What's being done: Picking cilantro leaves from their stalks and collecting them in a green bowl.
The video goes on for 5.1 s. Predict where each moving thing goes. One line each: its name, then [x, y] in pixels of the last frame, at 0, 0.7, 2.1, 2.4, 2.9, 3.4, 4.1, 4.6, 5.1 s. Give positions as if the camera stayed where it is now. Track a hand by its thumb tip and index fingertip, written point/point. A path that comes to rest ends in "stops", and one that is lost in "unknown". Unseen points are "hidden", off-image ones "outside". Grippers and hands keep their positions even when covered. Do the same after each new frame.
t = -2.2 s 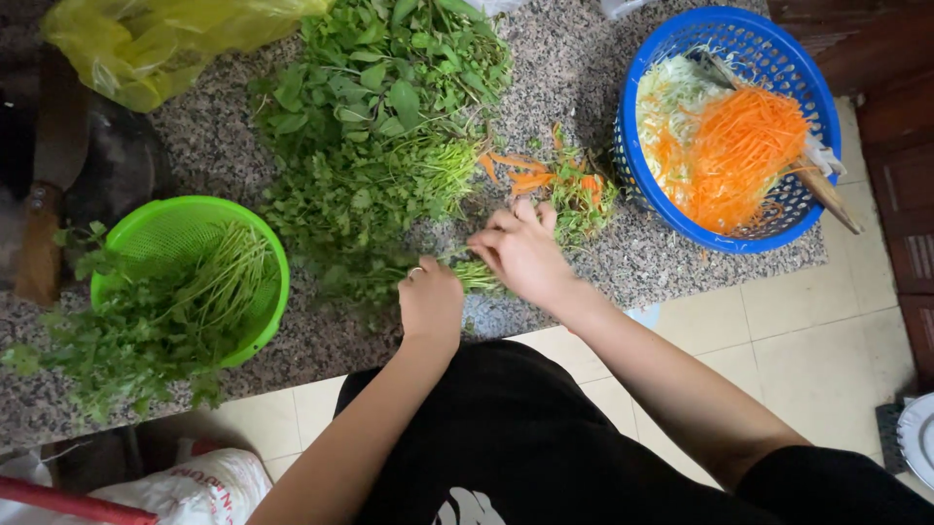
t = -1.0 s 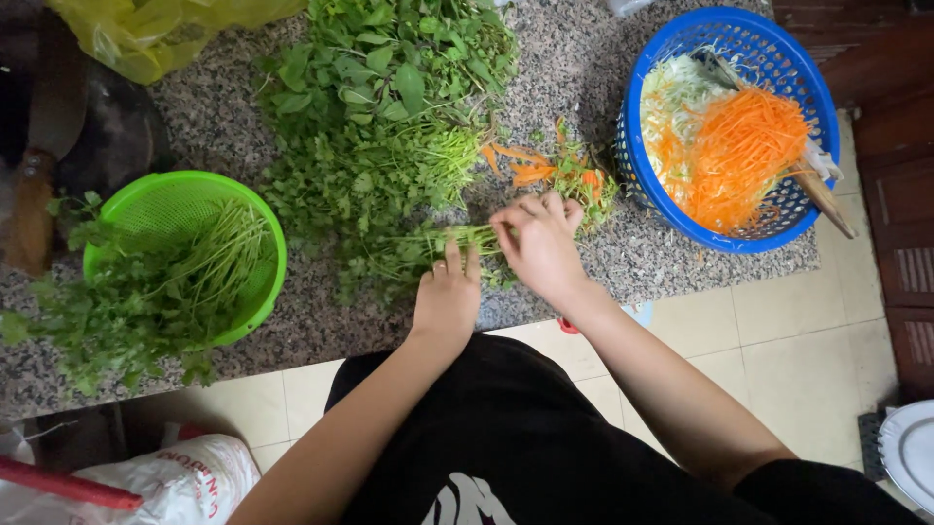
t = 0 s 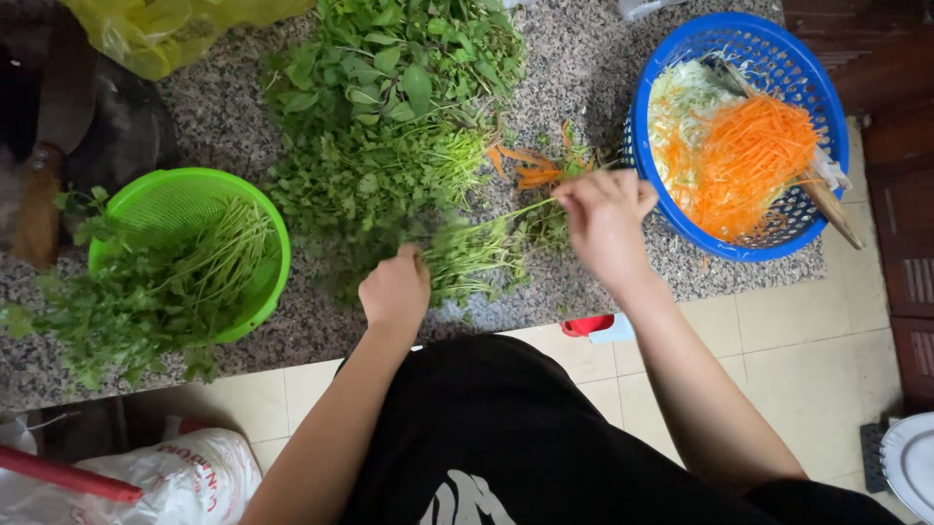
thin cilantro sprig: [485, 225] [509, 203] [518, 200] [505, 205] [426, 204] [424, 209] hidden hidden hidden
long cilantro sprig: hidden hidden hidden hidden hidden hidden [430, 207] [489, 114] [471, 154]
left hand: [417, 264]/[410, 259] [459, 274]/[461, 243] [532, 213]/[532, 207] [514, 213]/[522, 208] [429, 187]/[436, 182] [347, 184]/[373, 178] [467, 272]/[483, 240] [436, 290]/[443, 248] [527, 247]/[539, 239]
right hand: [559, 199]/[557, 200] [590, 180]/[590, 182] [587, 196]/[585, 201] [561, 204]/[558, 207] [566, 209]/[578, 191] [478, 221]/[476, 217] [490, 198]/[488, 194] [604, 154]/[596, 156] [586, 180]/[583, 180]

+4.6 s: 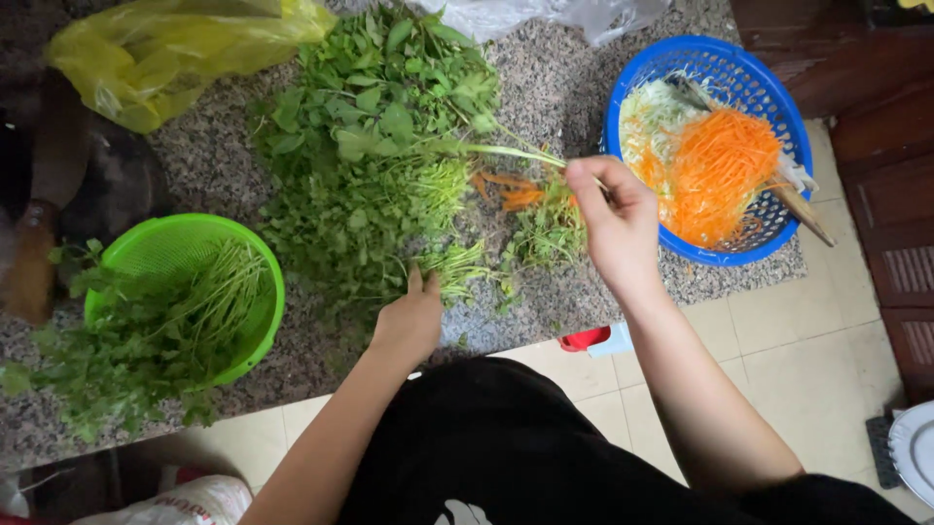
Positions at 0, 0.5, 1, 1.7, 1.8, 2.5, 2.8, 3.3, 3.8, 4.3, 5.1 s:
long cilantro sprig: [460, 147] [446, 186] [425, 228] [410, 234] [414, 237] [461, 228] [409, 261] [382, 235] [208, 269] [198, 306] hidden
left hand: [425, 316]/[429, 275] [504, 270]/[515, 262] [485, 238]/[485, 226] [483, 237]/[480, 238] [488, 239]/[485, 243] [451, 241]/[457, 233] [478, 253]/[478, 249] [400, 211]/[416, 204] [212, 243]/[221, 226] [258, 283]/[236, 248] [468, 302]/[478, 275]
right hand: [570, 177]/[563, 179] [556, 202]/[554, 202] [506, 237]/[501, 230] [501, 237]/[498, 231] [505, 236]/[499, 232] [532, 236]/[526, 231] [512, 255]/[508, 248] [553, 212]/[544, 208] [491, 297]/[493, 297] [469, 304]/[472, 293] [494, 243]/[494, 251]

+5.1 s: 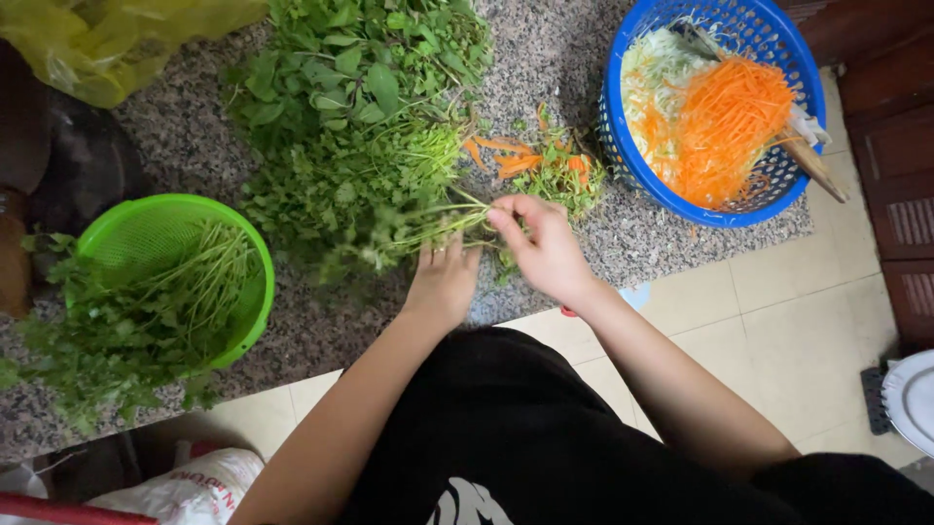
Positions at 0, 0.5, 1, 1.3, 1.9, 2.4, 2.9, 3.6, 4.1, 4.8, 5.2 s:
branched cilantro sprig: [423, 229] [463, 217] [478, 231] [485, 237] [441, 260] [437, 247] [448, 236] [523, 206] [544, 209] stops
left hand: [466, 276]/[476, 248] [527, 326]/[524, 337] [473, 232]/[482, 202] [472, 233]/[482, 221] [312, 154]/[313, 127] [383, 226]/[383, 208] [447, 246]/[450, 236] [529, 201]/[517, 211] [568, 185]/[552, 194] [576, 186]/[565, 200] [566, 185]/[562, 208]
right hand: [490, 216]/[491, 223] [553, 190]/[548, 194] [505, 233]/[509, 233] [499, 242]/[499, 238] [514, 225]/[516, 224] [511, 214]/[518, 218] [507, 212]/[506, 215] [610, 184]/[597, 154] [584, 186]/[586, 158] [610, 176]/[613, 174] [606, 175]/[609, 175]

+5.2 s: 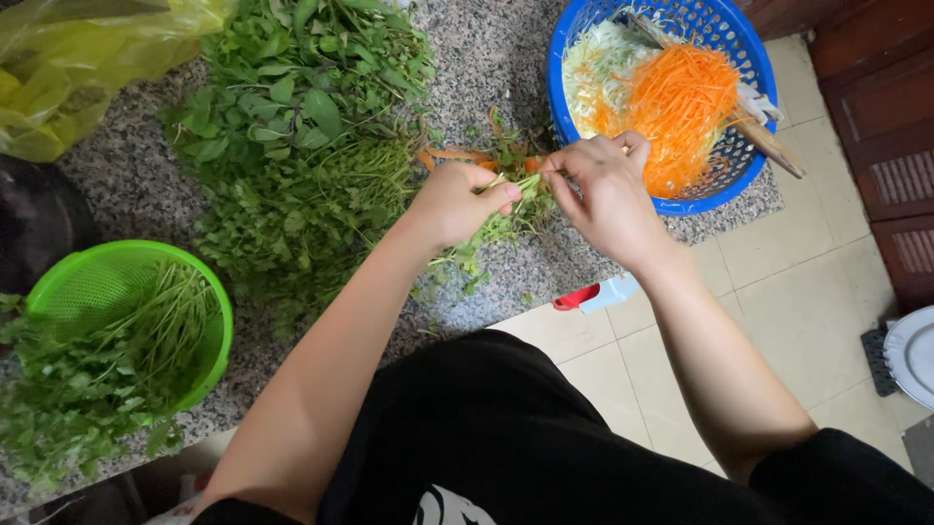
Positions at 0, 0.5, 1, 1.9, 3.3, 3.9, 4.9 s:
branched cilantro sprig: [496, 216] [484, 216] [479, 208] [355, 264] [147, 330] hidden hidden
leafy cilantro stalks: hidden hidden hidden hidden [387, 272] [360, 269] [387, 253]
left hand: [509, 190]/[509, 213] [499, 192]/[504, 218] [494, 186]/[499, 207] [322, 190]/[349, 191] [211, 313]/[130, 280] [421, 338]/[453, 317] [424, 270]/[409, 231]
right hand: [545, 176]/[548, 176] [527, 193]/[524, 185] [557, 156]/[551, 158] [557, 227]/[561, 199] [462, 269]/[461, 261] [436, 266]/[438, 261] [445, 244]/[442, 243]

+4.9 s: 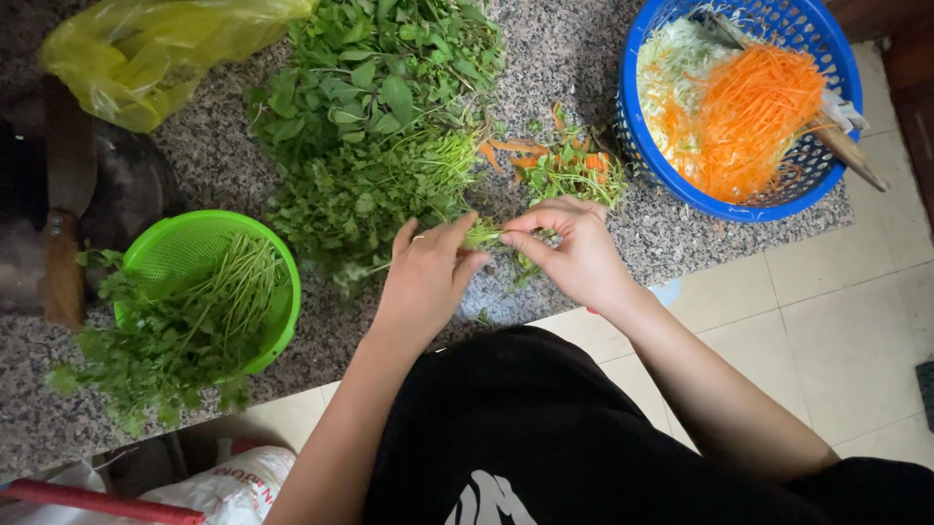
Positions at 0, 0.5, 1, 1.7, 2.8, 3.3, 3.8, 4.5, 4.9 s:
leafy cilantro stalks: [452, 241] [448, 243] [441, 242] [417, 229] [427, 238] [418, 267] [416, 275] [425, 278] [427, 282]
left hand: [487, 259]/[473, 221] [482, 244]/[474, 238] [466, 232]/[467, 232] [431, 222]/[445, 225] [465, 243]/[462, 232] [478, 246]/[461, 231] [464, 259]/[451, 241] [462, 261]/[473, 246] [467, 274]/[487, 259]
right hand: [511, 235]/[508, 234] [514, 231]/[506, 232] [578, 197]/[592, 178] [486, 265]/[490, 253] [513, 226]/[515, 225] [503, 232]/[504, 229] [494, 236]/[496, 231] [512, 238]/[502, 240] [606, 187]/[611, 197]

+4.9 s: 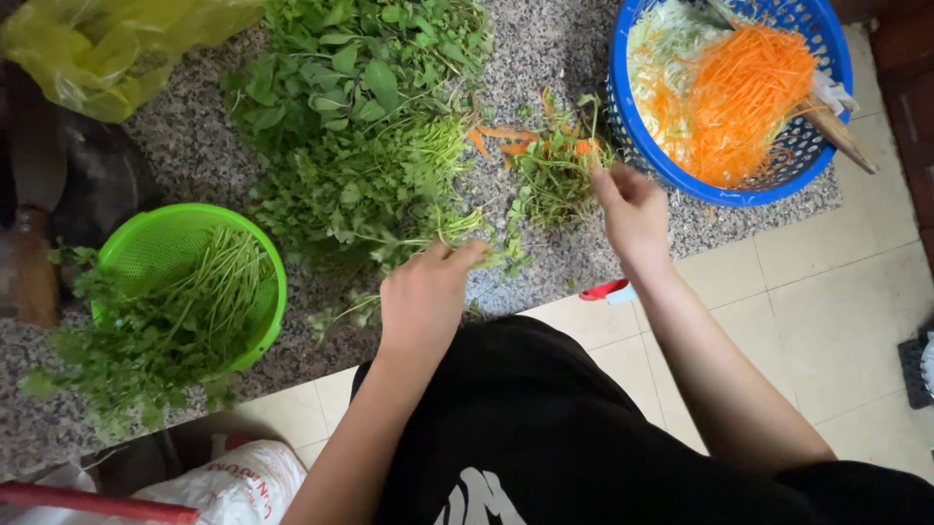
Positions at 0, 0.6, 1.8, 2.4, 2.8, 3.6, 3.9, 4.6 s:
leafy cilantro stalks: [416, 274] [448, 295] [345, 276] outside [166, 318] [197, 300] hidden hidden
leafy cilantro sprig: [435, 241] [450, 259] [345, 264] outside [171, 311] [202, 293] hidden hidden
left hand: [457, 265]/[476, 250] [472, 287]/[492, 284] [282, 235]/[311, 244] [39, 343]/[37, 348] [200, 277]/[193, 280] [268, 291]/[202, 262] [289, 275]/[222, 222] [449, 242]/[446, 216]
right hand: [596, 173]/[602, 183] [480, 261]/[469, 244] [587, 173]/[603, 165] [579, 189]/[586, 191] [580, 191]/[578, 183] [515, 225]/[510, 222] [486, 230]/[477, 203] [484, 241]/[487, 231]

